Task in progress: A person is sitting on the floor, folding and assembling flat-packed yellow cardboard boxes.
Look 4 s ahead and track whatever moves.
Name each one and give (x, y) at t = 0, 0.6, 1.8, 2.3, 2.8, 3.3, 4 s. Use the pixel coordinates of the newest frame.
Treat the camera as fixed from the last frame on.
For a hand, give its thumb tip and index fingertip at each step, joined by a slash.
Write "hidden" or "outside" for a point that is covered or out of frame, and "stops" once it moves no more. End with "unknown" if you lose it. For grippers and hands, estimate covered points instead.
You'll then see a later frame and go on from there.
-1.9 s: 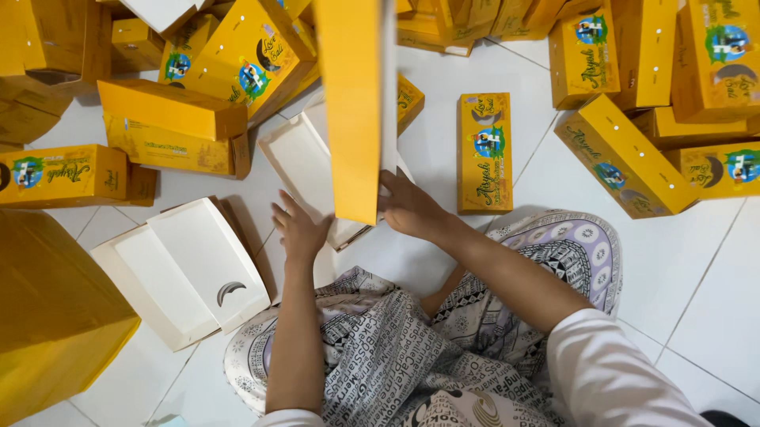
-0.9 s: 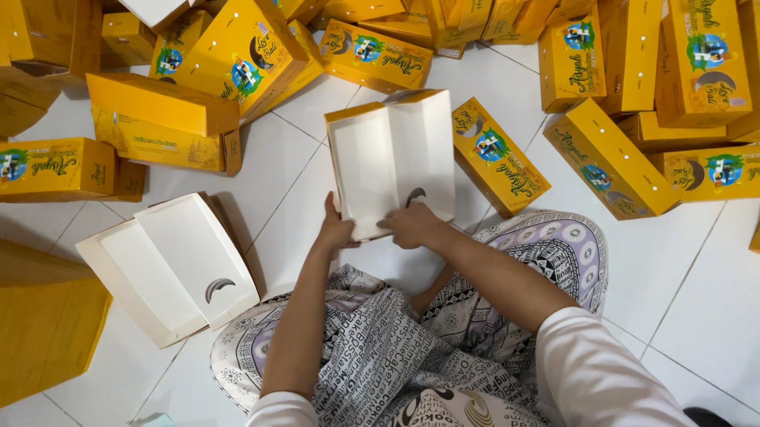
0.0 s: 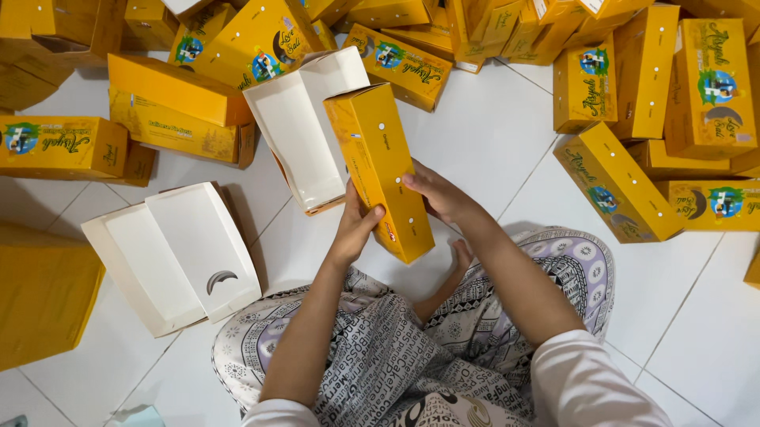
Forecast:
yellow cardboard box: (380, 172) (380, 184) (379, 167) (342, 167) (330, 89) (342, 128) (331, 160)
stack of opened yellow boxes with white insides: (306, 160) (306, 160) (306, 160) (306, 160) (300, 172) (298, 155) (326, 196)
left hand: (392, 206)/(367, 168) (383, 194)/(365, 172) (328, 200)/(348, 161) (340, 188)/(347, 180) (322, 191)/(286, 187) (327, 198)/(307, 196) (301, 225)/(282, 231)
right hand: (398, 186)/(381, 161) (370, 218)/(394, 149) (402, 180)/(410, 163) (413, 231)/(406, 134) (322, 155)/(310, 156) (358, 208)/(337, 194) (374, 218)/(350, 211)

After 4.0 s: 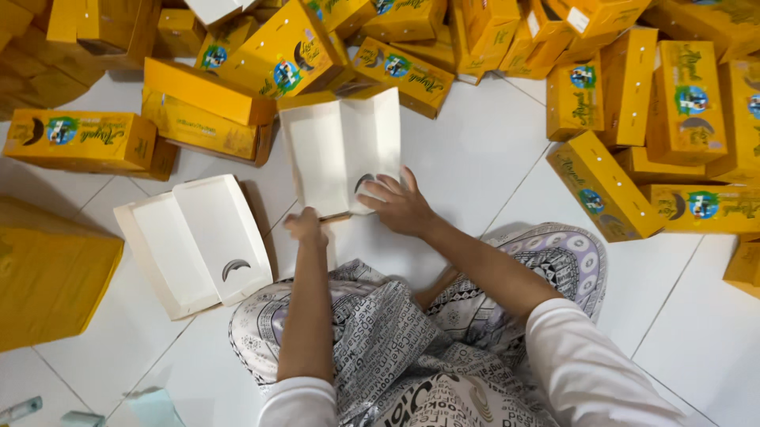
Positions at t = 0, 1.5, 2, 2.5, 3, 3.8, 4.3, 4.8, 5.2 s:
yellow cardboard box: (342, 154) (219, 204) stops
yellow cardboard box: (404, 77) (404, 77) (400, 213) (439, 165) (421, 159) (421, 159) (421, 159) (421, 159) (411, 146)
yellow cardboard box: hidden (457, 63) (489, 98) (464, 103) (418, 129) (365, 156) (371, 192) (336, 164) (364, 185)
yellow cardboard box: hidden (406, 121) (453, 140) stops
stack of opened yellow boxes with white insides: (335, 190) (252, 158) stops
left hand: (309, 218)/(291, 224) (430, 152)/(423, 143) (419, 205)/(414, 192) (421, 202)/(408, 176) (350, 233)/(342, 231) (357, 174)/(351, 179) (310, 171)/(350, 174) (342, 185)/(319, 170) (364, 191)/(354, 185)
right hand: (379, 209)/(358, 203) (448, 132)/(465, 80) (467, 179)/(494, 138) (457, 181)/(496, 137) (447, 177)/(459, 143) (384, 186)/(402, 144) (386, 197)/(379, 188) (401, 161)/(394, 149) (423, 183)/(433, 148)

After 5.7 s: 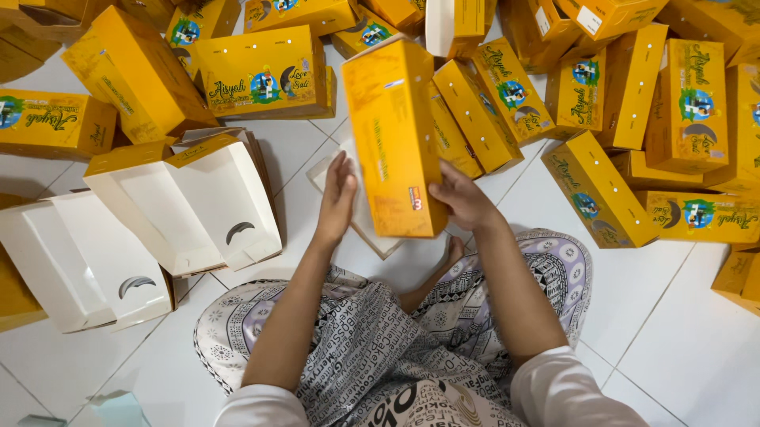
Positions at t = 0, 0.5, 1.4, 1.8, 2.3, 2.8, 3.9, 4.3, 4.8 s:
yellow cardboard box: (394, 138) (379, 168) (345, 206) (376, 170) (338, 164) (405, 100) (341, 163) (380, 152) (374, 169)
yellow cardboard box: (359, 208) (359, 208) (359, 208) (359, 208) (359, 208) (375, 201) (311, 168) hidden hidden
left hand: (352, 178)/(342, 158) (360, 181)/(360, 162) (322, 181)/(335, 174) (340, 184)/(353, 175) (321, 172)/(329, 166) (370, 212)/(319, 202) (303, 173)/(326, 163) (378, 199)/(339, 181) (340, 228)/(322, 192)
right hand: (425, 196)/(419, 161) (379, 205)/(410, 153) (407, 218)/(375, 198) (392, 200)/(406, 196) (392, 228)/(405, 153) (404, 183)/(399, 193) (333, 290)/(339, 259) (386, 225)/(384, 227) (434, 188)/(449, 151)

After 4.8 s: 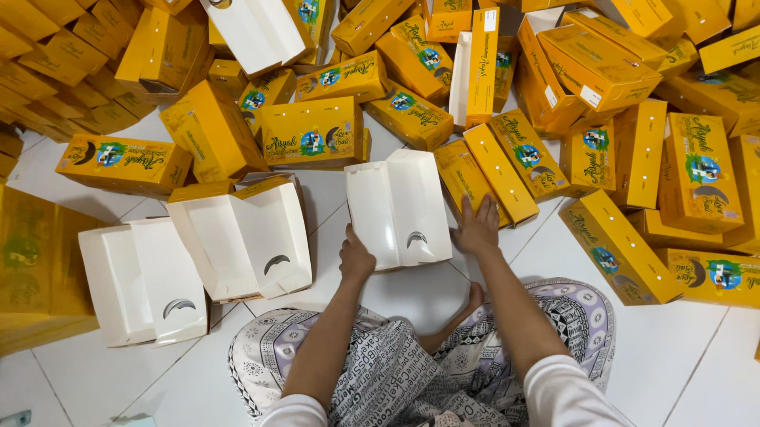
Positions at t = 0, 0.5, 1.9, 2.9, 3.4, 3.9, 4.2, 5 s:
yellow cardboard box: (398, 211) (401, 207) (366, 199) stops
yellow cardboard box: (468, 181) (480, 169) (402, 239) (406, 237) (410, 226) (404, 225) (390, 208) (389, 226)
left hand: (363, 265)/(349, 231) (382, 250)/(352, 228) (405, 244)/(392, 215) (410, 238)/(397, 221) (418, 250)/(395, 211) (398, 233)/(388, 210) (342, 218)/(360, 218) (401, 259)/(378, 204)
right hand: (451, 233)/(466, 201) (464, 206)/(501, 186) (403, 251)/(417, 219) (417, 253)/(430, 222) (404, 266)/(421, 225) (403, 266)/(425, 227) (440, 246)/(455, 209) (400, 210)/(419, 191)

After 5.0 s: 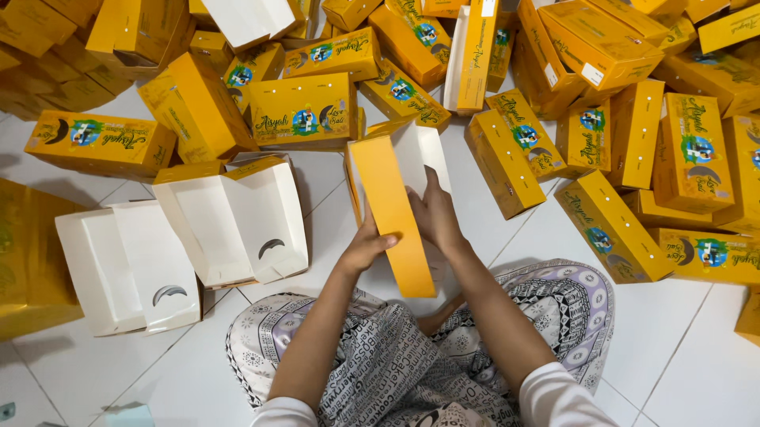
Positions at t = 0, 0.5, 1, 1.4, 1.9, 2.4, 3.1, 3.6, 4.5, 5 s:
yellow cardboard box: (422, 154) (413, 187) (424, 225) hidden hidden hidden hidden hidden hidden hidden
yellow cardboard box: (398, 211) (390, 128) (471, 112) (449, 170) (420, 188) (406, 183) (424, 158) stops
yellow cardboard box: (505, 164) (505, 164) (505, 164) (505, 164) (505, 164) (509, 161) (442, 185) (438, 208) (411, 170) (406, 222)
left hand: (408, 245)/(381, 188) (352, 186)/(348, 179) (390, 230)/(375, 216) (382, 215)/(372, 226) (389, 251)/(369, 235) (469, 220)/(472, 195) (409, 194)/(417, 182) (422, 210)/(393, 184) (363, 182)/(379, 192) (392, 193)/(396, 197)
right hand: (406, 194)/(424, 175) (394, 224)/(394, 212) (433, 190)/(417, 170) (398, 217)/(405, 211) (412, 255)/(397, 249) (510, 195)/(529, 165) (441, 206)/(440, 177) (417, 221)/(423, 185) (433, 203)/(467, 165) (407, 244)/(393, 228)

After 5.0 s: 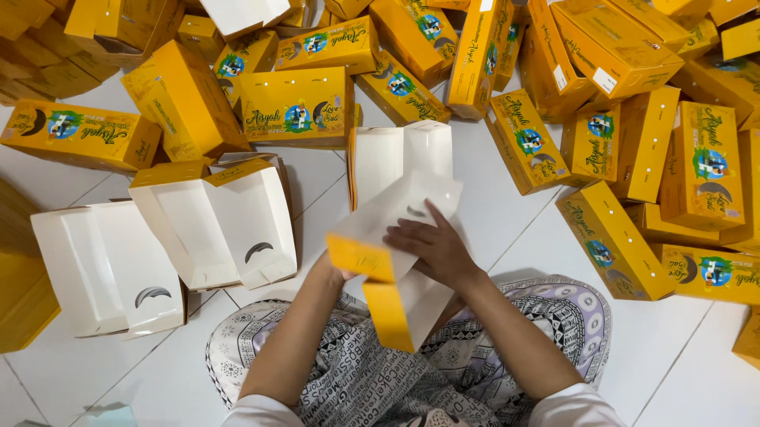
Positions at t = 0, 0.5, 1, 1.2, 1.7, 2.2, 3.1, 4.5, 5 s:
yellow cardboard box: (401, 160) (401, 160) (401, 160) (401, 160) (401, 160) (393, 254) hidden hidden hidden
yellow cardboard box: (394, 259) (415, 241) (376, 218) (363, 216) (459, 152) (429, 176) (422, 205) (372, 200) (372, 200)
yellow cardboard box: (527, 141) (527, 141) (527, 141) (527, 141) (527, 141) (527, 141) (527, 141) (525, 141) (448, 184)
left hand: (385, 208)/(390, 209) (410, 242)/(400, 213) (346, 193)/(363, 191) (338, 193)/(350, 185) (348, 239)/(314, 242) (373, 269)/(356, 269) (397, 274)/(372, 275) (534, 149)/(522, 157) (429, 200)/(434, 214)
right hand: (399, 261)/(385, 243) (431, 214)/(426, 204) (418, 251)/(408, 207) (412, 253)/(394, 228) (395, 241)/(379, 238) (398, 249)/(388, 220) (416, 283)/(397, 268) (519, 179)/(528, 172) (435, 223)/(467, 196)

